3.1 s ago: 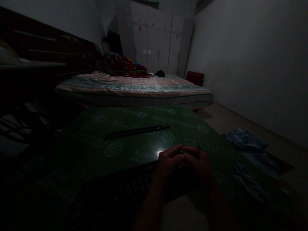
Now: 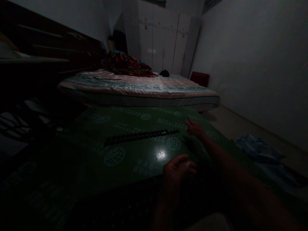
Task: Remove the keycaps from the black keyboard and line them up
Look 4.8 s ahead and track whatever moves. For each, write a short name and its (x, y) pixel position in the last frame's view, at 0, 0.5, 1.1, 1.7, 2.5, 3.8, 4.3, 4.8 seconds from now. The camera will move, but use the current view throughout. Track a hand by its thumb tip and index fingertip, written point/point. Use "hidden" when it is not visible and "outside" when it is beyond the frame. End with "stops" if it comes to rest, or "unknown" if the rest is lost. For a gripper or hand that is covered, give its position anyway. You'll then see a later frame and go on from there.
wire keycap puller: (190, 123) (225, 160) (228, 170) (222, 162) (205, 163) stops
left hand: (190, 163)/(188, 158) (195, 165)/(191, 156) (199, 172)/(197, 173) (193, 162)/(195, 164) (196, 164)/(194, 162) (198, 167)/(196, 165) (197, 169)/(200, 168) (200, 173)/(202, 169)
right hand: (186, 122)/(184, 127) (228, 147)/(218, 154) (221, 176)/(221, 185) (220, 162)/(217, 162) (208, 159)/(207, 163) (205, 163)/(205, 165) (203, 163)/(203, 165) (205, 161)/(204, 164)

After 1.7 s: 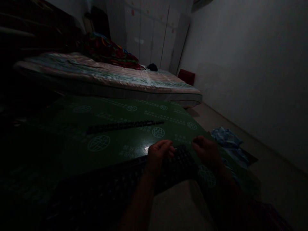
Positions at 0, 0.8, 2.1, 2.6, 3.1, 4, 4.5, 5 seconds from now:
wire keycap puller: (194, 144) (182, 146) (181, 148) (179, 149) (181, 148) (184, 147) (188, 148) (190, 157)
black keycap: hidden hidden hidden hidden hidden hidden (185, 147) (180, 143)
left hand: (171, 143)/(173, 145) (174, 145)/(173, 145) (175, 147)/(174, 147) (175, 151)/(177, 150) (177, 154)/(180, 152) (183, 151)/(183, 153) (181, 148)/(182, 144) (180, 144)/(176, 142)
right hand: (193, 144)/(191, 145) (184, 143)/(184, 147) (182, 146)/(182, 148) (181, 147)/(181, 149) (182, 144)/(182, 147) (185, 144)/(185, 148) (190, 142)/(189, 144) (181, 147)/(181, 144)

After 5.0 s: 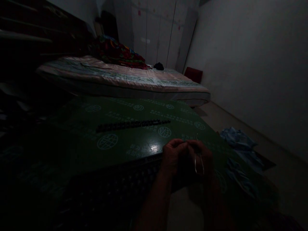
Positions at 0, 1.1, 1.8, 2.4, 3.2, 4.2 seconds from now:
wire keycap puller: (198, 159) (177, 124) (173, 121) (173, 121) (177, 120) (195, 148)
black keycap: (188, 143) (174, 122) (171, 122) (170, 122) (173, 120) (173, 120)
left hand: (187, 144)/(183, 143) (176, 141)/(175, 141) (175, 141)/(174, 141) (175, 142)/(174, 142) (176, 141)/(175, 141) (183, 142)/(181, 141)
right hand: (189, 147)/(188, 144) (175, 126)/(174, 125) (173, 125)/(171, 123) (172, 125)/(171, 123) (175, 116)/(175, 117) (196, 147)/(197, 150)

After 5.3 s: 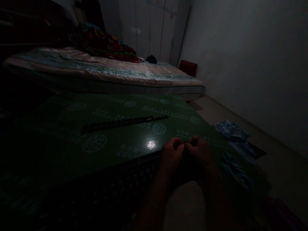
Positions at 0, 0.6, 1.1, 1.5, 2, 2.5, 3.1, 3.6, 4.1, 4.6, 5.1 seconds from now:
wire keycap puller: (186, 144) (188, 143) (187, 144) (189, 144) (191, 143) (189, 152) (184, 156) (177, 125) (171, 118) (171, 117) (181, 115)
black keycap: hidden hidden hidden hidden (186, 142) (184, 139) (182, 141) (173, 120) (169, 117) (169, 117) (170, 114)
left hand: (183, 146)/(184, 144) (185, 152)/(189, 150) (186, 148)/(188, 150) (187, 148)/(189, 149) (184, 148)/(186, 142) (183, 140)/(181, 138) (181, 142)/(176, 139) (171, 136)/(169, 135) (171, 137)/(170, 137) stops
right hand: (188, 144)/(189, 145) (188, 144)/(190, 146) (188, 144)/(190, 146) (190, 144)/(192, 146) (191, 138)/(192, 141) (187, 142)/(185, 138) (182, 146)/(178, 142) (175, 122)/(174, 121) (170, 119)/(169, 119) (169, 119)/(168, 118) (175, 111)/(176, 113)

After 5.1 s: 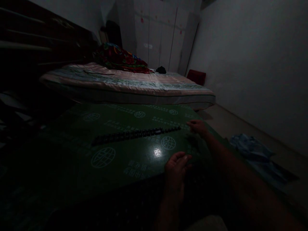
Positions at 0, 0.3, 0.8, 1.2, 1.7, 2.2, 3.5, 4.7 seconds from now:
wire keycap puller: (193, 127) (224, 132) (232, 163) (227, 163) (214, 167) (211, 167) (204, 163) (206, 162)
left hand: (188, 156)/(185, 154) (192, 157)/(188, 154) (202, 171)/(203, 160) (206, 182)/(211, 165) (205, 180)/(206, 161) (205, 179)/(205, 159) (202, 177)/(204, 158) (206, 170)/(208, 165)
right hand: (187, 123)/(187, 125) (213, 128)/(205, 131) (222, 154)/(215, 161) (220, 150)/(213, 159) (214, 162)/(210, 163) (214, 161)/(213, 164) (203, 158)/(204, 166) (206, 157)/(208, 165)

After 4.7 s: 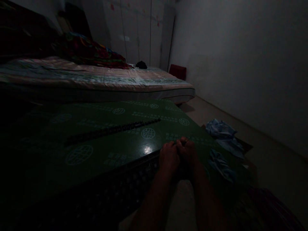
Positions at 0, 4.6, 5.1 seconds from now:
wire keycap puller: (178, 145) (148, 227) (154, 229)
right hand: (177, 141)/(179, 148) outside outside

